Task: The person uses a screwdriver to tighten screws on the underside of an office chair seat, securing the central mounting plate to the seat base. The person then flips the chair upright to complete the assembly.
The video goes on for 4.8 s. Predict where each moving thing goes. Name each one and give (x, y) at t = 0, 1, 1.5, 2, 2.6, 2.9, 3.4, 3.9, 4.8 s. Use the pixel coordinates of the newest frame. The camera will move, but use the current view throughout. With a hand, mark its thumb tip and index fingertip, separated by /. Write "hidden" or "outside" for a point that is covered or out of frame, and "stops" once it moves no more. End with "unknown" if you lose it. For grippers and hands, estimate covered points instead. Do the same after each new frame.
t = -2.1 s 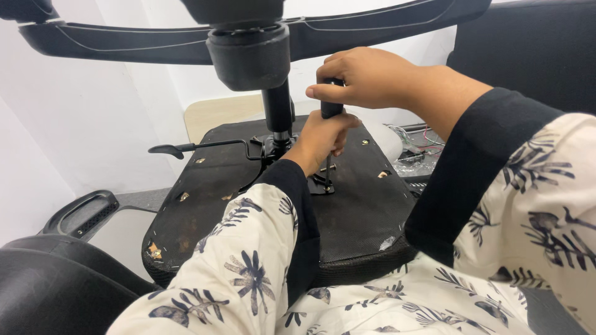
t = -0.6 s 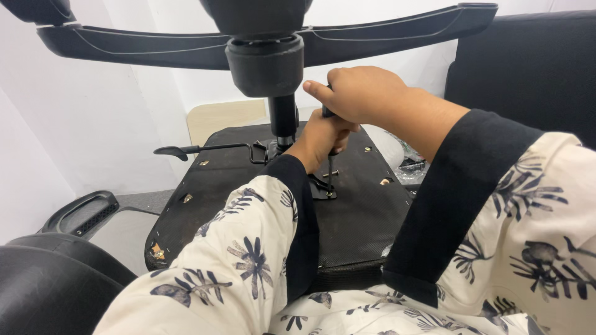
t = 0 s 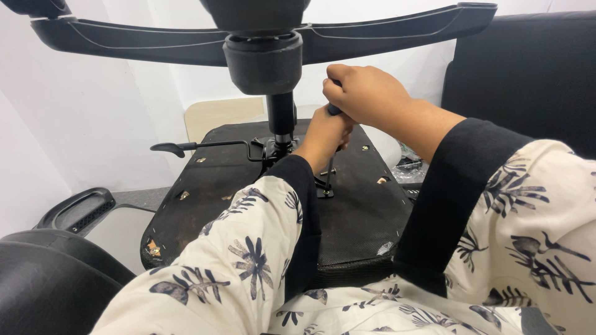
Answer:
black-handled screwdriver: (332, 128) (334, 131) (336, 116) (333, 125) (338, 117) (334, 118) (341, 123) (334, 118) (335, 128)
left hand: (359, 111)/(353, 122) (363, 117)/(355, 126) (361, 107)/(349, 112) (363, 123)/(355, 126) (368, 103)/(360, 113) (363, 107)/(353, 124) (363, 106)/(340, 107) (356, 108)/(347, 111) (359, 126)/(349, 133)
right hand: (331, 88)/(338, 89) (328, 87)/(340, 91) (330, 88)/(348, 93) (340, 86)/(346, 98) (326, 92)/(334, 92) (328, 87)/(339, 91) (347, 101)/(351, 101) (318, 96)/(324, 95) (332, 90)/(343, 95)

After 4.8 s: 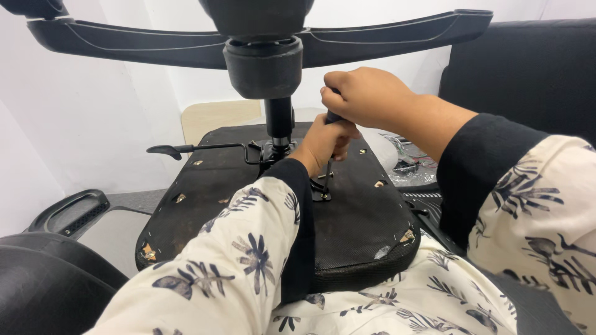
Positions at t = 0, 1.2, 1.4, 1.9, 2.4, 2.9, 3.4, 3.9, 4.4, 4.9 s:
black-handled screwdriver: (332, 132) (333, 121) (337, 119) (328, 122) (320, 119) (338, 139) (339, 120) (344, 121) (331, 127) (345, 134)
left hand: (356, 131)/(346, 138) (360, 114)/(352, 123) (364, 110)/(342, 112) (348, 107)/(352, 121) (341, 109)/(341, 123) (367, 128)/(363, 125) (366, 114)/(352, 129) (373, 119)/(364, 124) (360, 128)/(351, 134) (376, 137)/(369, 136)
right hand: (329, 95)/(340, 99) (330, 92)/(337, 97) (346, 101)/(347, 101) (320, 92)/(328, 96) (312, 94)/(322, 100) (333, 105)/(357, 103) (343, 98)/(352, 97) (329, 93)/(340, 98) (333, 90)/(338, 101) (340, 105)/(358, 109)

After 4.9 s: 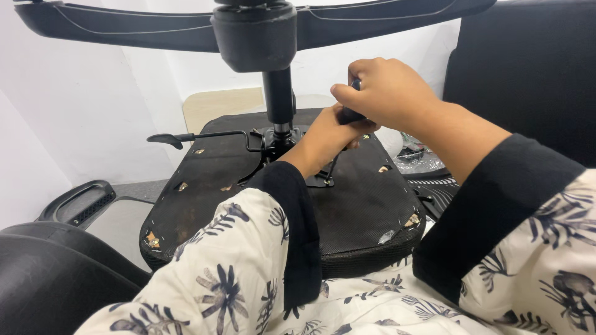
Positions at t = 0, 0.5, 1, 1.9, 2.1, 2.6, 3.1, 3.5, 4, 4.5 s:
black-handled screwdriver: (346, 121) (411, 131) (380, 165) (358, 189) stops
brass-colored screw: (264, 171) (264, 171) (264, 171) (264, 171) (268, 172) (239, 165) (244, 187) (243, 187) (243, 186) (248, 189)
left hand: (378, 124)/(371, 123) (193, 166)/(169, 160) (207, 186)/(170, 185) (260, 168)/(261, 158) (269, 173)/(272, 167) (241, 154)/(242, 154) (251, 176)/(250, 171) (251, 182)/(252, 169) (249, 185)/(253, 175) (253, 186)/(254, 178)
right hand: (341, 92)/(360, 95) (469, 92)/(462, 113) (432, 143)/(419, 155) (406, 150)/(394, 161) (408, 152)/(396, 162) (404, 152)/(391, 163) stops

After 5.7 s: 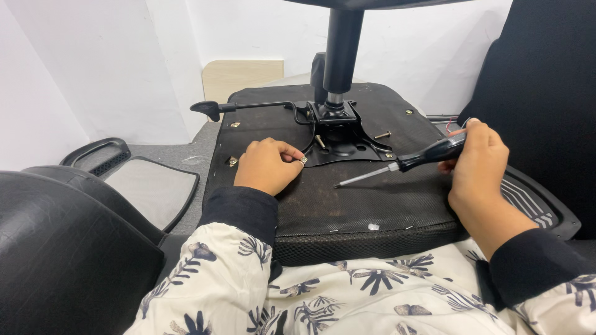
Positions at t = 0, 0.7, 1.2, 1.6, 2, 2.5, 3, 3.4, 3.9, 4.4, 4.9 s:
black-handled screwdriver: (408, 162) (399, 162) (393, 163) (368, 168) (370, 179) (466, 192) (477, 208) (467, 179) (423, 179) (430, 182) (433, 182)
brass-colored screw: (304, 160) (304, 156) (300, 153) (298, 153) (305, 149) (382, 147) (418, 183) (375, 157) (356, 149) (341, 142) (341, 142)
left hand: (299, 165)/(300, 161) (301, 147)/(295, 147) (302, 155)/(293, 152) (300, 156)/(294, 151) (309, 152)/(304, 147) (381, 142)/(383, 129) (423, 179)/(423, 171) (380, 158)/(385, 153) (336, 134)/(338, 127) (294, 125)/(296, 118) (341, 141)/(342, 134)
right hand: (472, 121)/(454, 134) (461, 125)/(444, 137) (456, 127)/(437, 140) (432, 129)/(417, 145) (436, 134)/(421, 148) (502, 147)/(510, 157) (501, 149)/(515, 154) (524, 142)/(523, 154) (484, 128)/(477, 140) (486, 133)/(480, 142) (492, 135)/(486, 145)

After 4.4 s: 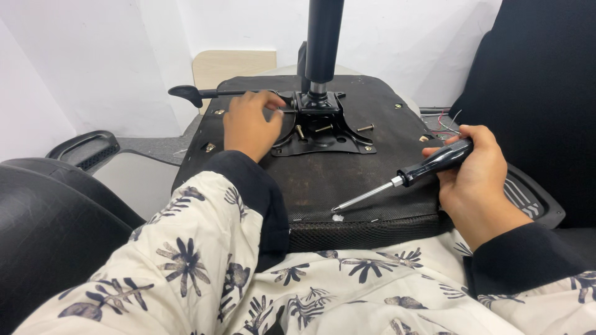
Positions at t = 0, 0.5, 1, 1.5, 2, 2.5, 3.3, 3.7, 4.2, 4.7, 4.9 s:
black-handled screwdriver: (410, 175) (413, 175) (412, 174) (395, 178) (391, 180) (393, 182) (499, 177) (499, 165) (500, 131) (514, 90) (507, 95)
brass-colored screw: hidden hidden hidden hidden hidden hidden (402, 111) (433, 130) (440, 136) (430, 136) (431, 136)
left hand: (277, 115)/(279, 107) (325, 132)/(327, 125) (254, 81)/(261, 75) (285, 95)/(289, 89) (276, 99)/(278, 95) (281, 100)/(277, 101) (398, 99)/(402, 96) (437, 118)/(434, 114) (434, 136)/(439, 128) (427, 142)/(427, 125) (427, 143)/(427, 128)
right hand: (467, 127)/(461, 136) (473, 129)/(466, 139) (475, 128)/(466, 141) (448, 131)/(442, 139) (441, 127)/(435, 138) (443, 127)/(436, 137) (554, 131)/(551, 149) (553, 120)/(550, 135) (582, 81)/(572, 101) outside outside/(593, 14)

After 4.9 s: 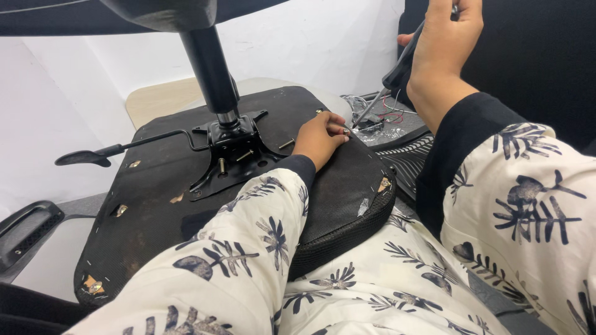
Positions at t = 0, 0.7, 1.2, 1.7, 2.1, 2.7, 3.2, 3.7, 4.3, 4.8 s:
black-handled screwdriver: (393, 80) (372, 78) (362, 78) (361, 75) (361, 76) (360, 76) (359, 76) (356, 74) (338, 74) (340, 78)
left hand: (344, 138)/(341, 124) (343, 139)/(340, 126) (344, 139)/(340, 127) (344, 139)/(339, 126) (344, 139)/(339, 127) (344, 139)/(340, 128) (345, 137)/(340, 126) (338, 136)/(341, 123) (339, 119)/(339, 114) (342, 122)/(347, 120)
right hand: outside outside/(393, 9) outside/(378, 14) outside/(376, 8) outside/(376, 9) outside/(372, 9) outside/(353, 9) (368, 1)/(356, 1) (336, 26)/(321, 6) (325, 29)/(319, 23)

